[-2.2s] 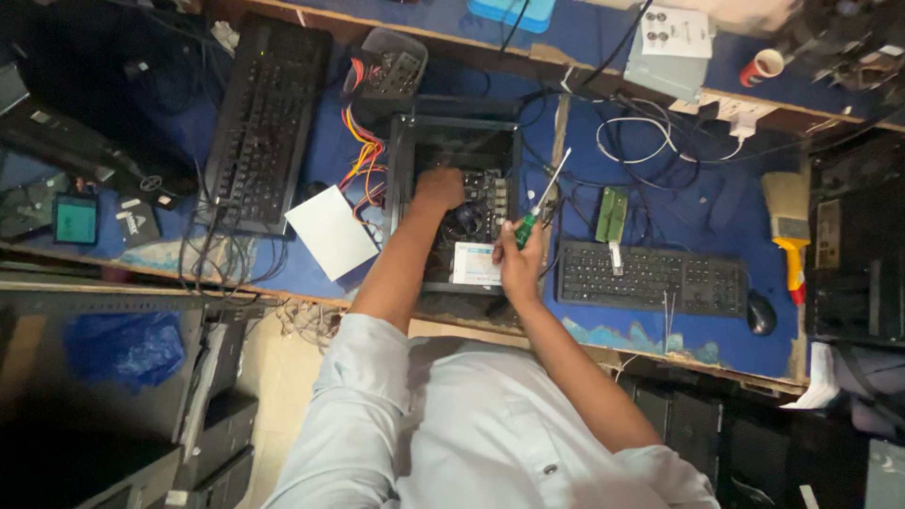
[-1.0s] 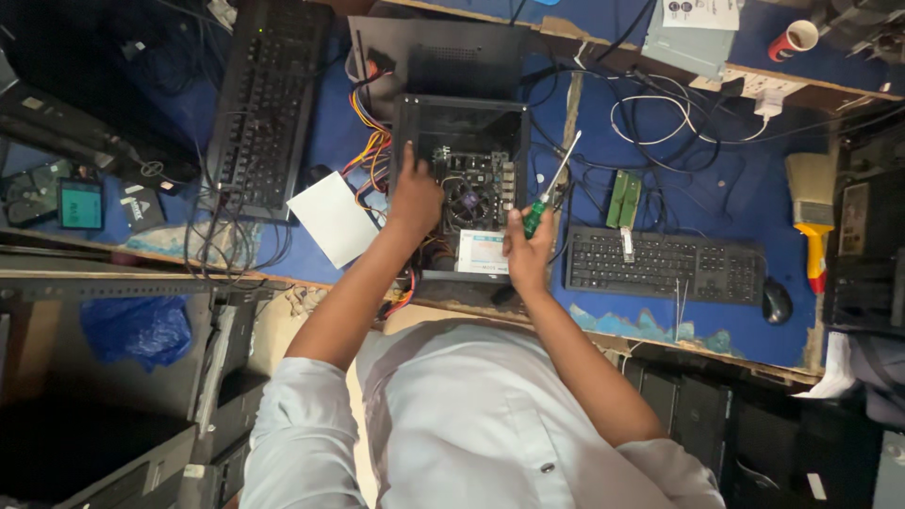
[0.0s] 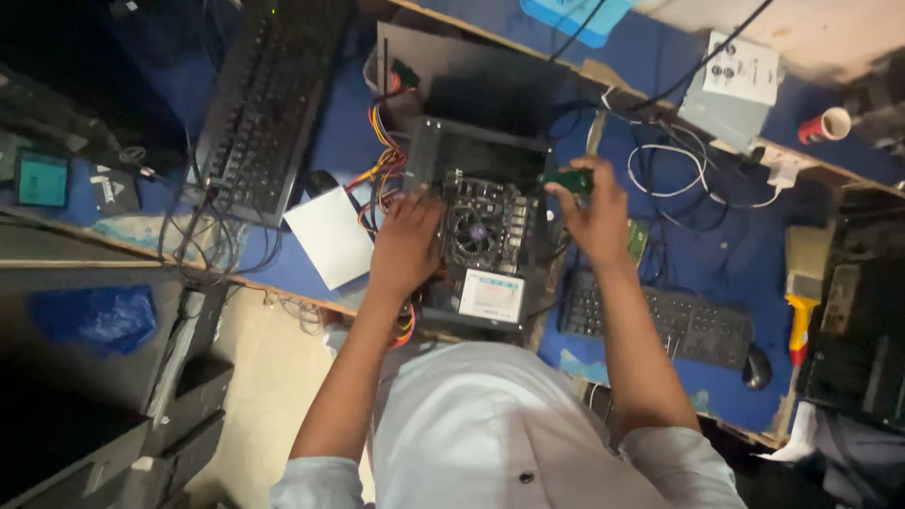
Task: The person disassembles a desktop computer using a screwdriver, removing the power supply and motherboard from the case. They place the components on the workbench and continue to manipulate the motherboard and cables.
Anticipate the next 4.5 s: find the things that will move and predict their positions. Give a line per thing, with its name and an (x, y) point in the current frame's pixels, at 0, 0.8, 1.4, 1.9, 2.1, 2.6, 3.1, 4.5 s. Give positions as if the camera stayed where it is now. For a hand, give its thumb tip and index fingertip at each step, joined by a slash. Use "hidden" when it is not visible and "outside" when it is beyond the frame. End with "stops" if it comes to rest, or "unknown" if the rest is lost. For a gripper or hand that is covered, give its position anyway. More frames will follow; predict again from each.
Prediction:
green-handled screwdriver: (554, 180) (528, 159) (530, 164) (531, 165) (530, 162) (533, 167) hidden hidden
left hand: (431, 238)/(440, 202) (429, 231)/(436, 201) (430, 229)/(439, 199) (430, 230)/(438, 200) (429, 230)/(437, 200) (433, 229)/(439, 197) (435, 238)/(441, 204) (511, 194)/(515, 183)
right hand: (547, 185)/(577, 164) (521, 172)/(530, 153) (524, 172)/(534, 158) (522, 169)/(534, 155) (517, 167)/(533, 152) (519, 174)/(538, 156) (523, 176)/(516, 157) (531, 160)/(536, 151)

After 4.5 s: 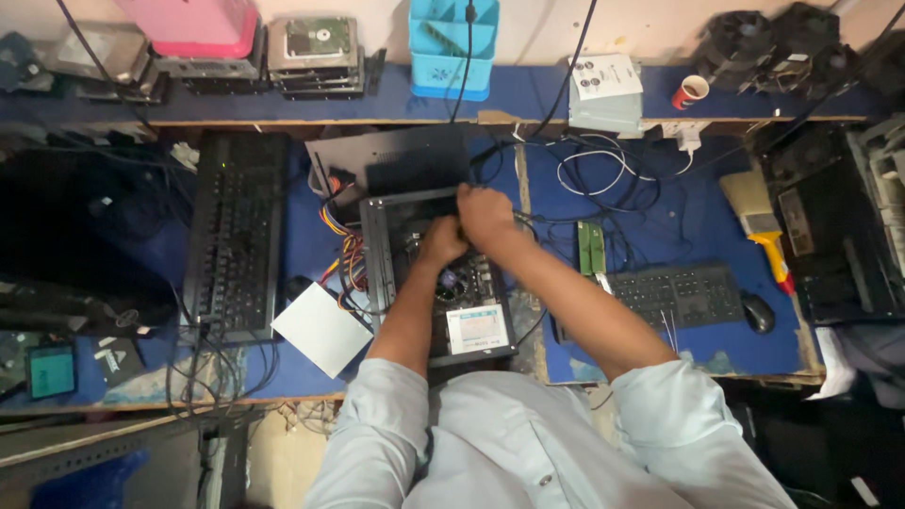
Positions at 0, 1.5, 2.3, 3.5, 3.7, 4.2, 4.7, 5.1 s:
green-handled screwdriver: hidden hidden (583, 246) (686, 304) (678, 296) (563, 285) (517, 294) (514, 294)
left hand: (469, 242)/(469, 233) (472, 222)/(472, 210) (479, 233)/(483, 219) (609, 301)/(613, 300) (609, 291)/(617, 281) (481, 298)/(484, 277) (455, 302)/(460, 286) (456, 304)/(461, 287)
right hand: (468, 205)/(470, 196) (461, 208)/(457, 202) (601, 267)/(615, 265) (696, 329)/(709, 334) (694, 318)/(710, 318) (578, 297)/(587, 281) (525, 304)/(533, 293) (521, 300)/(529, 290)

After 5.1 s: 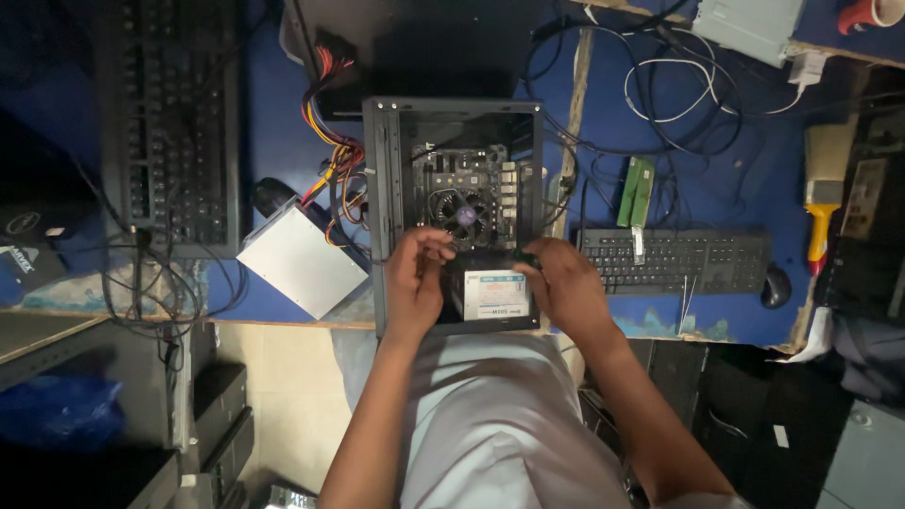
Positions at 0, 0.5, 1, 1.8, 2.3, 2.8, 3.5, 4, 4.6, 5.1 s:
left hand: (433, 253)/(443, 236) (435, 252)/(441, 234) (436, 253)/(443, 237) (452, 237)/(463, 223) (487, 206)/(501, 185) (485, 195)/(492, 189) (494, 207)/(497, 180) (482, 206)/(506, 177) (490, 196)/(499, 171) (488, 189)/(498, 171)
right hand: (519, 266)/(531, 251) (515, 266)/(531, 253) (517, 267)/(530, 250) (508, 263)/(498, 242) (485, 231)/(496, 207) (477, 230)/(499, 204) (477, 212)/(482, 183) (467, 222)/(476, 202) (478, 213)/(480, 192) (459, 188)/(460, 176)

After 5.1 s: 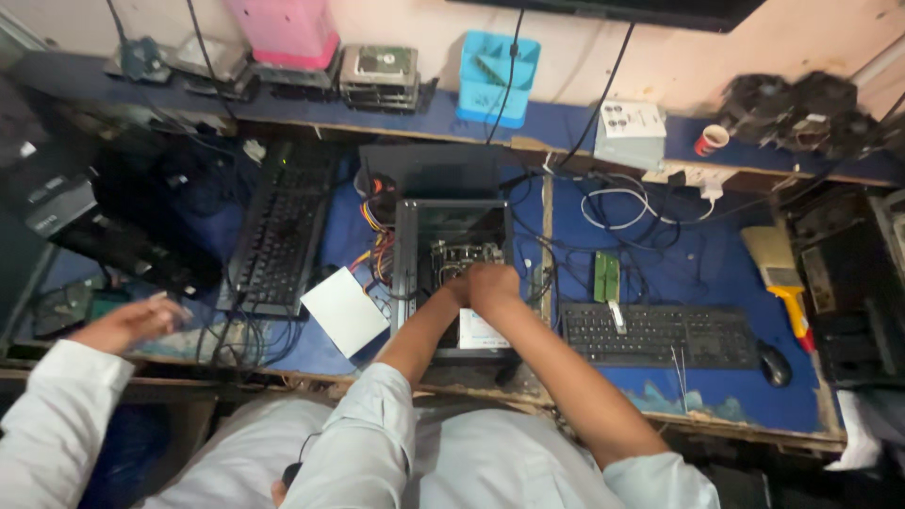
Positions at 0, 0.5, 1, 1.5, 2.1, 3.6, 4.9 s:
green-handled screwdriver: hidden hidden (512, 274) (560, 281) (713, 364) (470, 226) hidden
left hand: (501, 301)/(508, 291) (499, 299)/(508, 292) (495, 301)/(505, 298) (490, 305)/(497, 305) (579, 284)/(582, 279) (419, 263)/(403, 243) (417, 264)/(403, 245)
right hand: (477, 284)/(478, 278) (474, 281)/(478, 275) (516, 287)/(524, 279) (573, 286)/(579, 280) (732, 381)/(729, 381) (459, 231)/(467, 213) (429, 223)/(440, 215)

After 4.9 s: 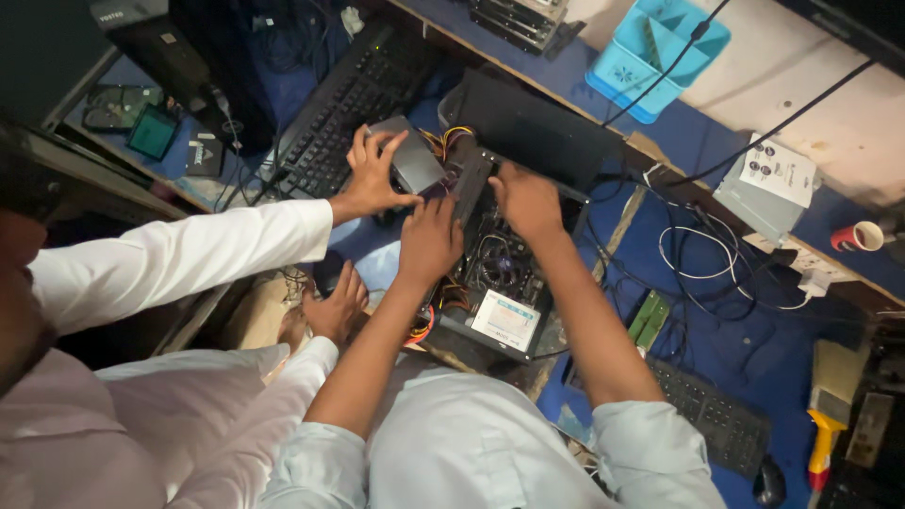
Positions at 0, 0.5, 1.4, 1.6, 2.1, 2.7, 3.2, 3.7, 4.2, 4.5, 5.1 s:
left hand: (457, 228)/(452, 201) (503, 259)/(506, 250) (334, 274)/(345, 245) (336, 272)/(345, 244) (335, 270)/(342, 245) (338, 265)/(345, 238) (337, 260)/(347, 231) (335, 257)/(347, 227) (341, 255)/(351, 227) (342, 254)/(352, 227) (326, 200)/(257, 187)
right hand: (490, 186)/(506, 182) (489, 194)/(489, 180) (481, 183)/(491, 171) (476, 182)/(490, 164) (485, 182)/(502, 166) (491, 181)/(492, 166) (482, 194)/(492, 163) (490, 175)/(505, 155) (496, 175)/(497, 170) (503, 176)/(502, 176) (572, 249)/(586, 243)

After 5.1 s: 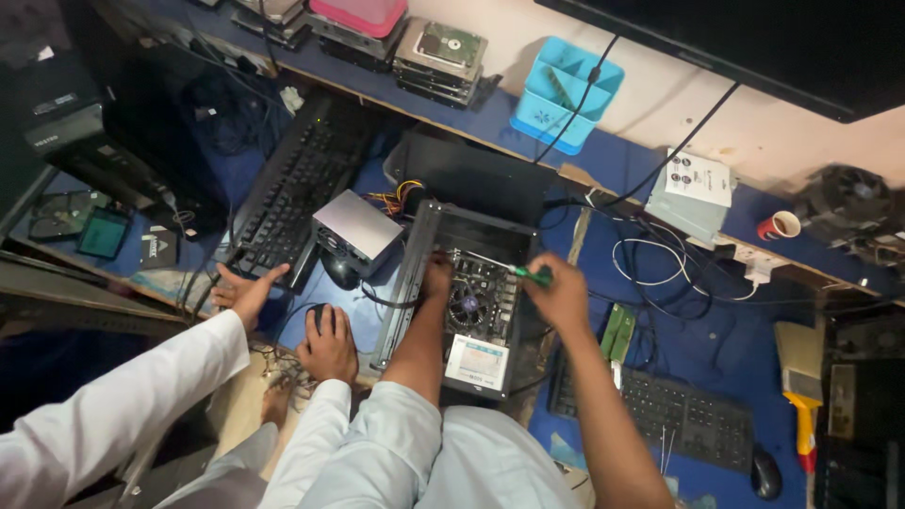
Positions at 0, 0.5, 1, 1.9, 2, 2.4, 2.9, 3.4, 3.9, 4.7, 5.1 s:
green-handled screwdriver: (509, 267) (529, 302) (502, 296) (476, 255) (472, 252) (464, 251) (458, 246) (458, 249) (456, 244) hidden hidden
left hand: (284, 271)/(213, 269) (447, 255)/(438, 249) (445, 256)/(438, 247) (452, 254)/(436, 247) stops
right hand: (523, 280)/(533, 272) (541, 317)/(550, 316) (508, 312)/(519, 310) (476, 261)/(480, 246) (472, 259)/(475, 243) (468, 258)/(467, 243) (459, 252)/(462, 236) (459, 254)/(458, 239) (465, 252)/(456, 240) (453, 249)/(459, 235) (450, 242)/(454, 223)

